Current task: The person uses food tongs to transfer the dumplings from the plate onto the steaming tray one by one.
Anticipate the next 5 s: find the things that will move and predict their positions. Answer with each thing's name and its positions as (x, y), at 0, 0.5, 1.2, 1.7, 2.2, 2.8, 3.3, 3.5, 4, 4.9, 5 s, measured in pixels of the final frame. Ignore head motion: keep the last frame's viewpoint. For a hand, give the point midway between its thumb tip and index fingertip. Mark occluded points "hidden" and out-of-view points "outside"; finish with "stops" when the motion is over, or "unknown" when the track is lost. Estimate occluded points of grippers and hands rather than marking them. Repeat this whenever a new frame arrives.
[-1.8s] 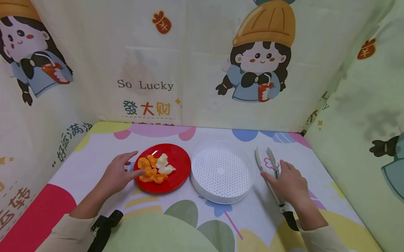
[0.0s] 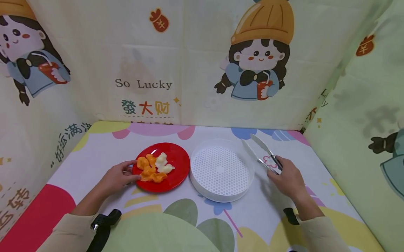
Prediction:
metal tongs with white tips: (270, 162) (262, 158) (231, 165) (210, 170) (194, 172) (188, 172) (188, 172) (190, 170) (215, 159) (243, 153) (243, 153)
orange dumpling: (160, 178) (160, 178) (160, 178) (160, 178) (160, 178) (160, 178) (158, 177) (159, 174) (183, 156) (215, 147) (216, 147)
right hand: (274, 165) (265, 163) (237, 170) (217, 175) (202, 176) (195, 176) (195, 177) (200, 174) (225, 163) (252, 158) (252, 158)

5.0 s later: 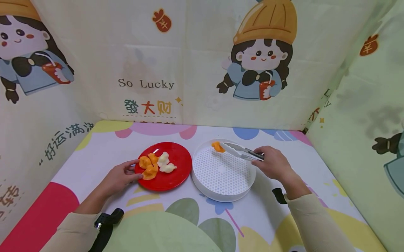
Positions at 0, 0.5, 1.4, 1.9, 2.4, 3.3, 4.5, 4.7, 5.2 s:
metal tongs with white tips: (245, 153) (246, 154) (246, 152) (232, 154) (211, 161) (192, 167) (193, 165) (197, 162) (217, 154)
white dumpling: (169, 168) (169, 168) (169, 168) (169, 168) (169, 168) (169, 168) (167, 165) (168, 162) (188, 150)
right hand: (254, 158) (254, 159) (254, 156) (240, 158) (218, 165) (199, 172) (203, 169) (208, 167) (228, 158)

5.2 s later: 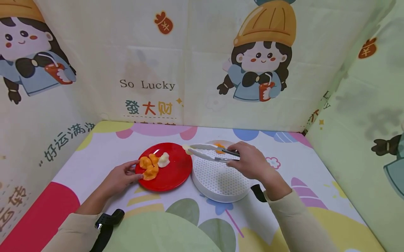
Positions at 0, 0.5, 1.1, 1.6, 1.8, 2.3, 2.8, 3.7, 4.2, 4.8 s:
metal tongs with white tips: (217, 154) (234, 153) (238, 154) (235, 155) (235, 155) (234, 154) (218, 158) (191, 165) (184, 167) (179, 168)
white dumpling: (188, 150) (205, 147) (212, 148) stops
right hand: (228, 158) (243, 158) (247, 159) (245, 159) (244, 160) (243, 158) (226, 162) (196, 170) (189, 171) (184, 172)

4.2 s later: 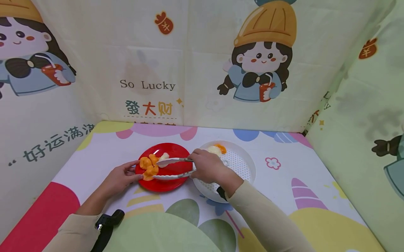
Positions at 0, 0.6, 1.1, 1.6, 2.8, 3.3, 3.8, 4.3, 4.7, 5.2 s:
metal tongs with white tips: (184, 167) (180, 168) (187, 165) (203, 159) (233, 158) (231, 159) (229, 161) (228, 160) (228, 158) (214, 159)
orange dumpling: (150, 173) (150, 172) (157, 168) (174, 159) (207, 153) (205, 154) stops
right hand: (189, 171) (184, 172) (193, 169) (212, 163) (243, 162) (240, 163) (238, 165) (239, 165) (238, 163) (222, 163)

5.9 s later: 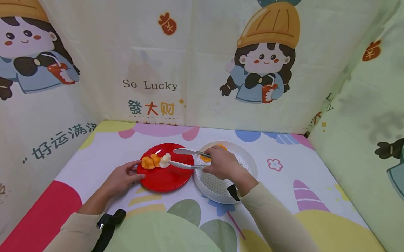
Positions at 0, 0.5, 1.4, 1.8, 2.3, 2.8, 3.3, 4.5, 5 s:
metal tongs with white tips: (196, 160) (191, 159) (190, 160) (193, 160) (201, 156) (219, 155) (232, 157) (229, 163) (226, 161)
white dumpling: (165, 160) (165, 160) (166, 161) (168, 160) (176, 155) (192, 150) (208, 151) (206, 160) (203, 159)
right hand: (203, 165) (195, 164) (194, 166) (198, 165) (208, 162) (227, 159) (242, 162) (237, 169) (234, 168)

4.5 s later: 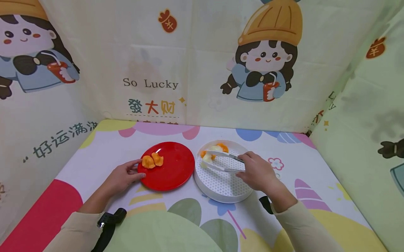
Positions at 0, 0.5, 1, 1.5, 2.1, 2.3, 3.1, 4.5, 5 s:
metal tongs with white tips: (229, 162) (227, 161) (225, 161) (224, 157) (209, 157) (202, 158) (187, 160) (183, 160) (187, 158)
right hand: (238, 169) (235, 167) (232, 167) (233, 163) (216, 163) (209, 164) (192, 165) (189, 165) (193, 164)

